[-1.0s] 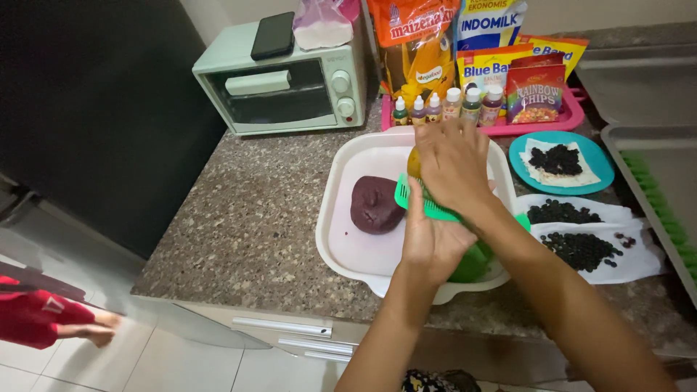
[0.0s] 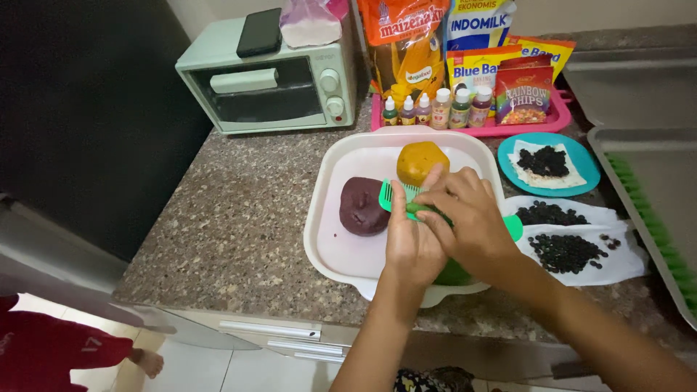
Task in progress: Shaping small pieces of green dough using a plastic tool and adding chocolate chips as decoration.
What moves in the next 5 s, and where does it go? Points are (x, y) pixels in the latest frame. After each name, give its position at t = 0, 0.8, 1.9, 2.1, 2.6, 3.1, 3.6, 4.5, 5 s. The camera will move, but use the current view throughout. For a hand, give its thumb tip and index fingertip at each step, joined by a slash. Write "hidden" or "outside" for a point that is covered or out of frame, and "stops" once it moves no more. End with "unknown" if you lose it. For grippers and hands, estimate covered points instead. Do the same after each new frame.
green plastic comb: (427, 207) (429, 213) (435, 213) (436, 213) (455, 206) (477, 205) (468, 206) (479, 207) (516, 222)
small green dough piece: (420, 207) hidden (427, 193) (429, 193) (452, 188) (448, 188) (442, 190) (453, 191) (509, 204)
left hand: (393, 173)/(442, 161) (401, 172)/(455, 164) (404, 180)/(450, 167) (407, 180)/(453, 167) (426, 168)/(471, 176) (428, 175)/(477, 165) (419, 175)/(466, 165) (436, 178)/(481, 165) (482, 182)/(529, 182)
right hand: (417, 212)/(415, 203) (412, 140)/(412, 139) (435, 203)/(436, 194) (436, 203)/(439, 195) (454, 201)/(459, 187) (570, 199)/(572, 189) (546, 277)/(543, 275) (566, 251)/(569, 257) (514, 192)/(512, 190)

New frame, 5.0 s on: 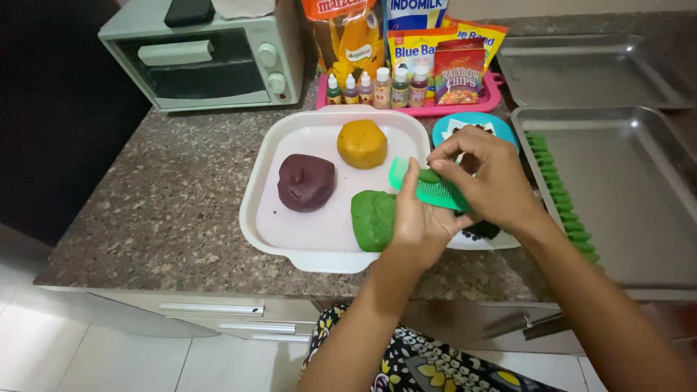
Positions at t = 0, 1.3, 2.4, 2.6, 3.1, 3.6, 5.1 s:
green plastic comb: (441, 194) (405, 176) (392, 173) (393, 173) (412, 189) (413, 192) (426, 182)
small green dough piece: (431, 175) (386, 162) (370, 162) (369, 164) (410, 175) (411, 173) (423, 165)
left hand: (410, 155)/(453, 156) (369, 151)/(403, 137) (349, 153)/(384, 138) (349, 155)/(383, 137) (389, 158)/(420, 151) (392, 158)/(431, 153) (393, 151)/(435, 142)
right hand: (432, 163)/(430, 160) (461, 194)/(457, 197) (462, 210)/(457, 203) (482, 191)/(481, 194) (412, 172)/(413, 171) (411, 174)/(414, 178) (432, 174)/(429, 156)

